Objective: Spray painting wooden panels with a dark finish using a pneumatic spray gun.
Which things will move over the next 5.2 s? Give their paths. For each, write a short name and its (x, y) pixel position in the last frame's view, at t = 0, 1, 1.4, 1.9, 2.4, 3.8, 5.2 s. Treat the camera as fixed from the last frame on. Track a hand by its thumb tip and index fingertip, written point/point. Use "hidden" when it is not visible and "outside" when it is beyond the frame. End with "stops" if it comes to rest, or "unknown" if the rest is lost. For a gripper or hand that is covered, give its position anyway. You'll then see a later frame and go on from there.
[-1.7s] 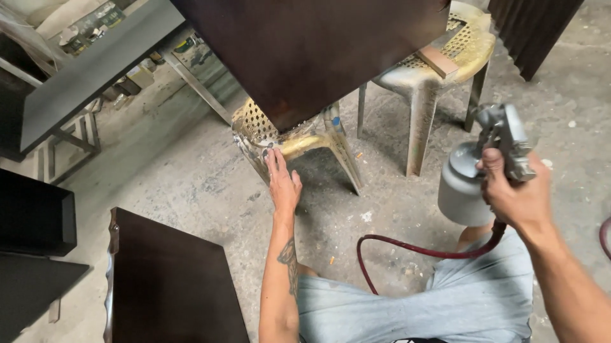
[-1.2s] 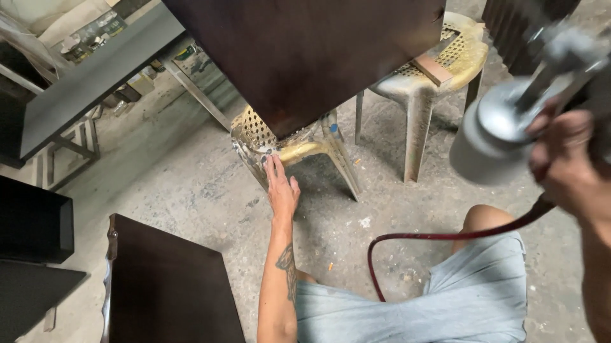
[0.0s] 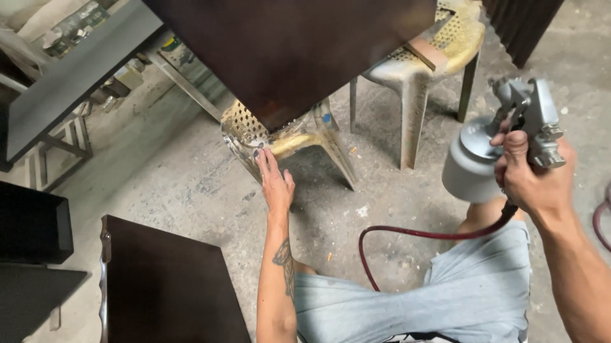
silver spray gun with paint cup: (498, 135) (538, 71) (528, 93) outside outside (490, 126) (466, 172)
red air hose: (420, 233) (437, 221) (437, 236) (453, 203) (453, 201) (418, 232) (409, 261)
right hand: (511, 128)/(499, 135) (604, 76)/(563, 66) (571, 71)/(543, 80) outside outside (501, 110)/(490, 128) (477, 154)/(468, 172)

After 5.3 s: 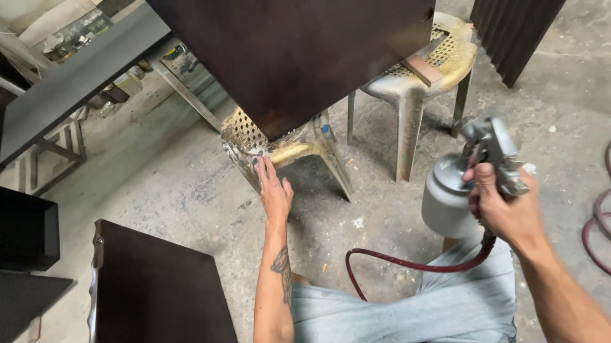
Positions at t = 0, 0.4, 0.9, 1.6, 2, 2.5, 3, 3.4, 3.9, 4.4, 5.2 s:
silver spray gun with paint cup: (468, 173) (531, 97) (472, 158) (511, 92) (473, 150) (447, 179) (486, 120) (430, 200) (458, 148) (434, 178) (446, 143)
red air hose: (406, 264) (437, 238) (406, 261) (425, 239) (404, 260) (394, 272) (411, 250) (391, 287) (403, 265) (388, 277) (394, 266)
right hand: (479, 165)/(467, 177) (588, 116)/(565, 112) (497, 155)/(486, 156) (578, 118)/(546, 112) (503, 163)/(484, 152) (464, 183)/(453, 189) (539, 151)/(523, 145) (442, 199)/(433, 208) (501, 183)/(486, 159) (460, 199)/(449, 182) (513, 186)/(481, 175)

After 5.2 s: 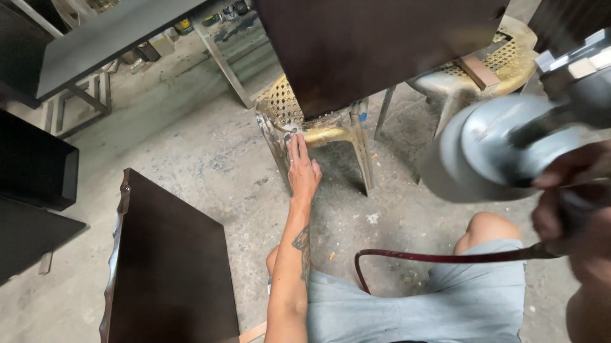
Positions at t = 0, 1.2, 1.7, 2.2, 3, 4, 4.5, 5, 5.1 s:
silver spray gun with paint cup: (520, 141) (509, 152) (433, 212) (429, 224) (431, 209) (376, 230) (362, 225) (368, 227) (377, 229)
red air hose: (434, 258) (436, 264) (394, 292) (386, 299) (390, 294) (361, 303) stops
right hand: (596, 194)/(550, 181) (595, 186)/(542, 193) (442, 222)/(435, 226) (448, 249)/(431, 239) (447, 229)/(434, 232) (378, 247)/(379, 236) (353, 234)/(362, 224) (362, 234)/(370, 231) (369, 232)/(378, 230)

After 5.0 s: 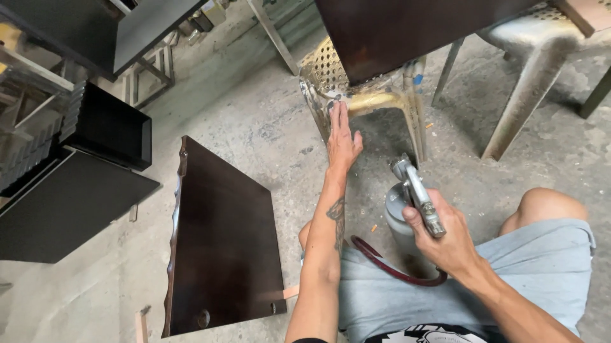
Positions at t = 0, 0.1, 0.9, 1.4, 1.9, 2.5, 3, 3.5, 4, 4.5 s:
silver spray gun with paint cup: (411, 200) (421, 203) (410, 197) (391, 198) (386, 211) (465, 191) (553, 178) (548, 187) outside outside
red air hose: (393, 272) (394, 273) (372, 272) (349, 264) (343, 268) (396, 255) (430, 239) (437, 249) (509, 237) (558, 220)
left hand: (359, 136)/(344, 103) (358, 136)/(344, 103) (354, 135)/(346, 104) (354, 134)/(345, 101) (357, 132)/(346, 101) (353, 136)/(341, 105) (352, 135)/(340, 105) (355, 132)/(342, 103) (353, 131)/(341, 101) (364, 162)/(355, 170)
right hand: (404, 208)/(413, 205) (411, 206)/(422, 204) (415, 201)/(414, 198) (396, 210)/(397, 217) (386, 210)/(387, 218) (479, 179)/(465, 195) (590, 162)/(572, 165) (575, 171)/(552, 185) outside outside

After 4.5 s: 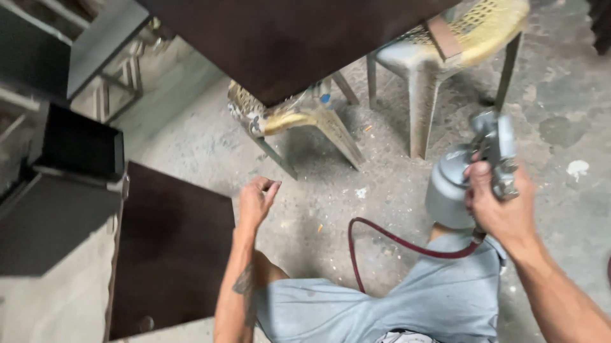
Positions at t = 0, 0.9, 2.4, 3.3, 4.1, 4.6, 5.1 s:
silver spray gun with paint cup: (473, 170) (347, 199) (517, 195) (487, 206) (368, 227) (523, 169) (351, 220)
red air hose: (396, 239) (325, 274) (413, 265) (411, 287) (340, 298) (417, 256) (323, 288)
left hand: (278, 183)/(271, 190) (258, 162)/(259, 160) (276, 147)/(276, 158) (251, 142)/(253, 157) (249, 144)/(247, 161) (256, 143)/(256, 157) (254, 142)/(256, 156)
right hand: (476, 162)/(472, 164) (346, 207)/(351, 206) (558, 221)/(546, 213) (527, 255)/(519, 225) (391, 284)/(385, 229) (542, 248)/(549, 203) (365, 297)/(360, 243)

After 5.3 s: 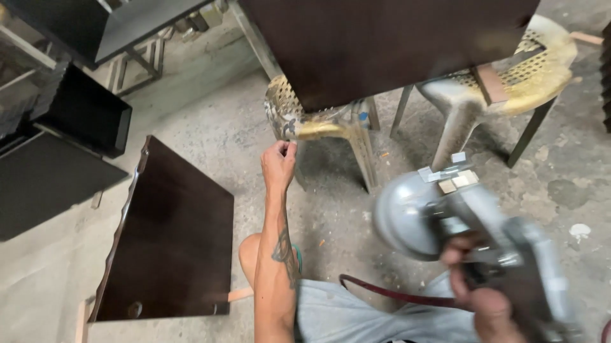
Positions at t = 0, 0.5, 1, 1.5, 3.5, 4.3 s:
silver spray gun with paint cup: (453, 224) (568, 174) (403, 175) (580, 109) hidden (353, 193)
red air hose: (401, 296) (444, 266) (376, 278) (447, 247) hidden (282, 307)
left hand: (293, 142)/(289, 158) (298, 142)/(295, 155) (295, 141)/(291, 157) (300, 141)/(295, 156) (325, 159)/(324, 167) (274, 238)/(273, 216)
right hand: (501, 253)/(459, 243) (588, 243)/(587, 207) (416, 247)/(407, 200) outside/(607, 124) unknown

